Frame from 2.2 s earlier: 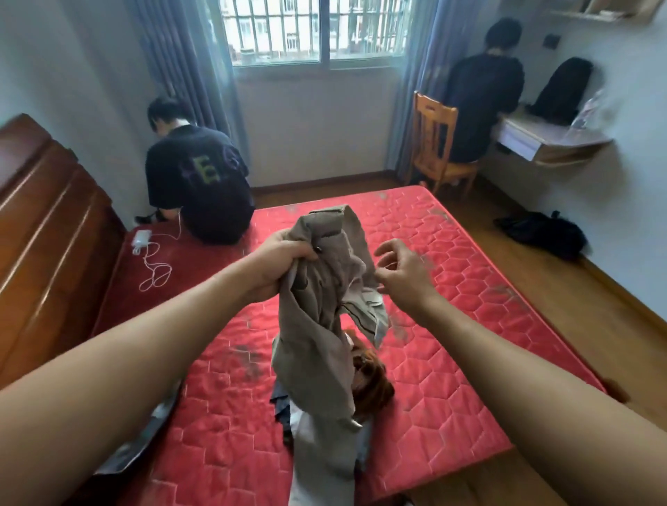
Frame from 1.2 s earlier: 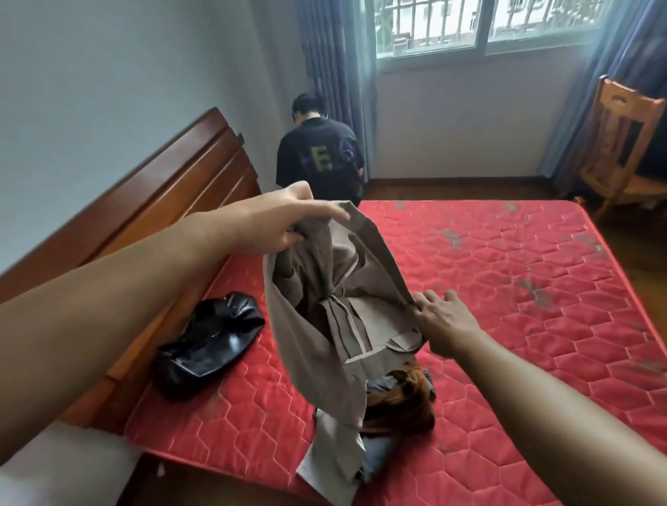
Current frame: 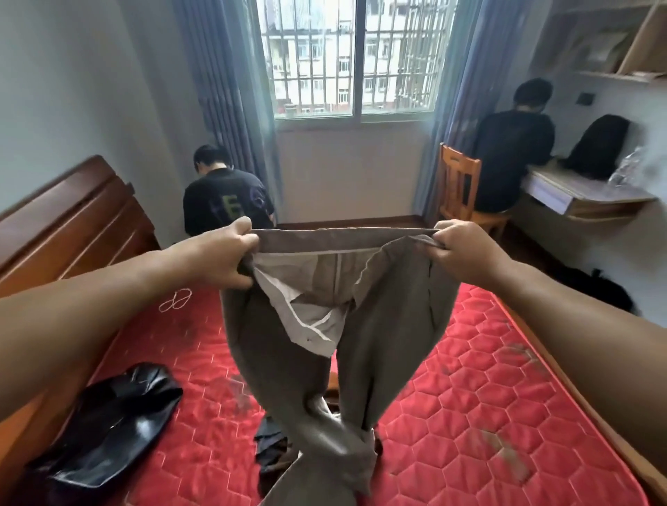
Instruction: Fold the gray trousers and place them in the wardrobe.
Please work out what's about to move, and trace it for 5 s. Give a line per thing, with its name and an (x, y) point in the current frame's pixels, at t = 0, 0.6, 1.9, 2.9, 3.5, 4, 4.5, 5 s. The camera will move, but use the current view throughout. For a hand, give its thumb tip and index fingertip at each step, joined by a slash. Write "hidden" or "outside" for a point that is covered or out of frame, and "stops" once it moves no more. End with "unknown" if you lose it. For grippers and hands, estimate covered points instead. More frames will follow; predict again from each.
gray trousers: (339, 344) (442, 252) (513, 333) (522, 336) (520, 331) (539, 335) (534, 335) (541, 276)
left hand: (249, 282)/(240, 263) (361, 145)/(346, 154) (448, 273)/(470, 269) (502, 282)/(518, 256) (453, 271)/(474, 260) (473, 281)/(509, 275) (485, 275)/(473, 291) (506, 185)/(489, 170)
right hand: (412, 239)/(436, 263) (531, 140)/(550, 159) (547, 263)/(511, 267) (529, 252)/(516, 232) (533, 254)/(545, 252) (557, 252)/(568, 255) (556, 253)/(561, 256) (576, 188)/(576, 161)

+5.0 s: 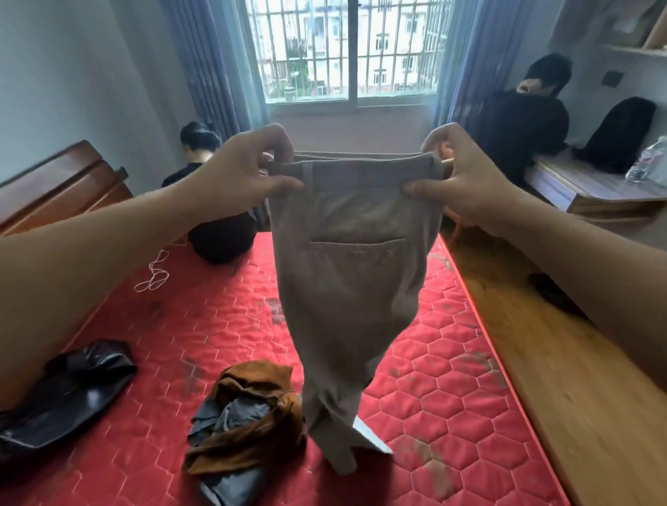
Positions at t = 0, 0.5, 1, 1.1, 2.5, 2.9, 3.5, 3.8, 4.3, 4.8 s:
gray trousers: (352, 292) (337, 279) (329, 275) (322, 274) (243, 329) (273, 314) (262, 370) (370, 402) (650, 505) (462, 392)
left hand: (304, 189)/(284, 171) (340, 190)/(339, 188) (317, 176)/(304, 175) (302, 173)/(293, 169) unknown
right hand: (403, 192)/(416, 161) (374, 178)/(379, 165) (399, 280)/(387, 292) (390, 275)/(384, 291) (301, 230)/(298, 218) (356, 357)/(355, 355) (335, 223)/(340, 191) (466, 241)/(448, 219) outside (515, 281)/(507, 268)

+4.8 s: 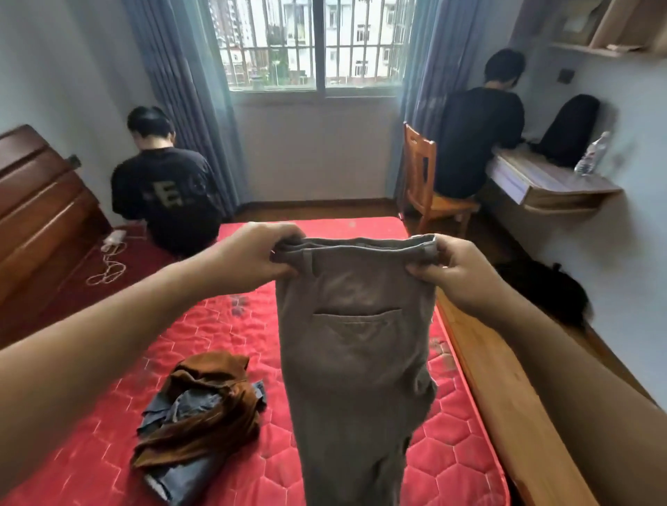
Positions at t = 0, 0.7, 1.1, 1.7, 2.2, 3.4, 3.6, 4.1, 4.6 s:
gray trousers: (354, 370) (335, 348) (336, 344) (336, 363) (337, 378) (338, 424) (338, 425) (338, 423) (338, 447)
left hand: (292, 273)/(305, 252) (302, 291)/(309, 287) (312, 281)/(309, 269) (328, 334)/(324, 322) (327, 340)/(323, 327) (328, 440)/(324, 420) (328, 502)/(322, 477) outside outside
right hand: (409, 266)/(403, 254) (363, 292)/(357, 284) (344, 280)/(354, 274) (334, 333)/(339, 319) (335, 335)/(340, 321) (342, 445)/(351, 423) (352, 497)/(363, 470) outside outside

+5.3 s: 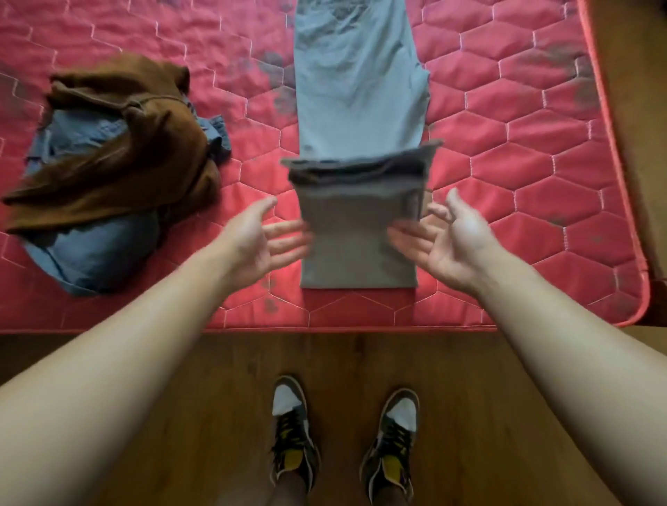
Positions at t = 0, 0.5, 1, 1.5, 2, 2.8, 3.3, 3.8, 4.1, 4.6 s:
gray trousers: (360, 141) (357, 140) (357, 141) (358, 145) (356, 132) (357, 142) (354, 132) (354, 131) (355, 117) (357, 94)
left hand: (280, 203)/(292, 205) (315, 254)/(306, 245) (311, 248)/(313, 247) (315, 188)/(323, 171) (314, 190)/(318, 179) (338, 239)/(327, 204) (338, 183)/(329, 152) (334, 111)/(323, 85) (328, 84)/(317, 76) (339, 27)/outside
right hand: (444, 190)/(415, 207) (392, 250)/(405, 259) (397, 255)/(399, 246) (395, 189)/(378, 175) (396, 194)/(380, 175) (366, 221)/(378, 185) (369, 186)/(378, 151) (356, 106)/(371, 76) (361, 79)/(373, 66) (349, 18)/outside

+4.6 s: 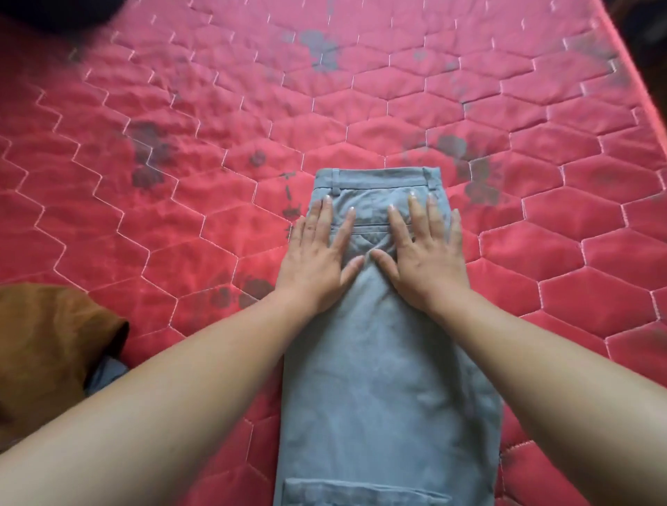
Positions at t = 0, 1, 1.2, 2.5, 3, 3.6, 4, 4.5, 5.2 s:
gray trousers: (380, 355) (377, 384) (373, 419) (379, 385) (377, 349) (377, 350) (379, 346) (381, 351) (384, 359)
left hand: (361, 257)/(349, 214) (318, 324)/(305, 276) (306, 390)/(295, 342) (310, 294)/(323, 277) (318, 238)/(322, 213) (333, 226)/(323, 204) (362, 278)/(358, 236) (336, 458)/(326, 388) outside/(310, 489)
right hand: (375, 251)/(393, 211) (406, 323)/(421, 276) (417, 368)/(430, 336) (422, 280)/(429, 276) (416, 218)/(422, 220) (414, 213)/(411, 202) (377, 286)/(384, 247) (394, 478)/(405, 402) outside/(444, 484)

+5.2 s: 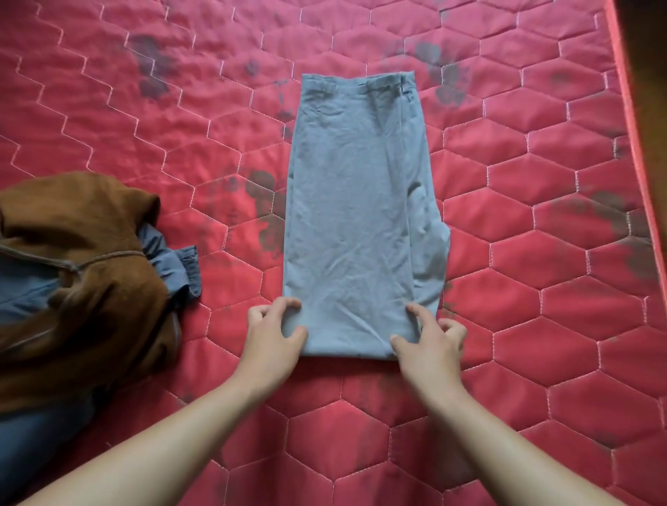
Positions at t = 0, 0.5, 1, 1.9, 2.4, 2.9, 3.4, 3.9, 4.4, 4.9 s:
gray trousers: (360, 219) (359, 200) (358, 206) (362, 159) (364, 138) (362, 142) (362, 139) (365, 147) (360, 200) (359, 317)
left hand: (301, 333)/(305, 309) (276, 297)/(294, 278) (266, 292)/(304, 278) (304, 187)/(303, 202) (300, 121)/(301, 129) (339, 122)/(329, 88) (338, 167)/(336, 132) (350, 115)/(343, 78) (343, 156)/(342, 128) (312, 265)/(317, 233)
right hand: (393, 339)/(402, 306) (441, 304)/(409, 278) (432, 294)/(418, 296) (408, 203)/(402, 205) (402, 125)/(400, 128) (371, 116)/(390, 79) (377, 160)/(393, 124) (371, 104)/(389, 71) (369, 160)/(387, 133) (375, 277)/(386, 236)

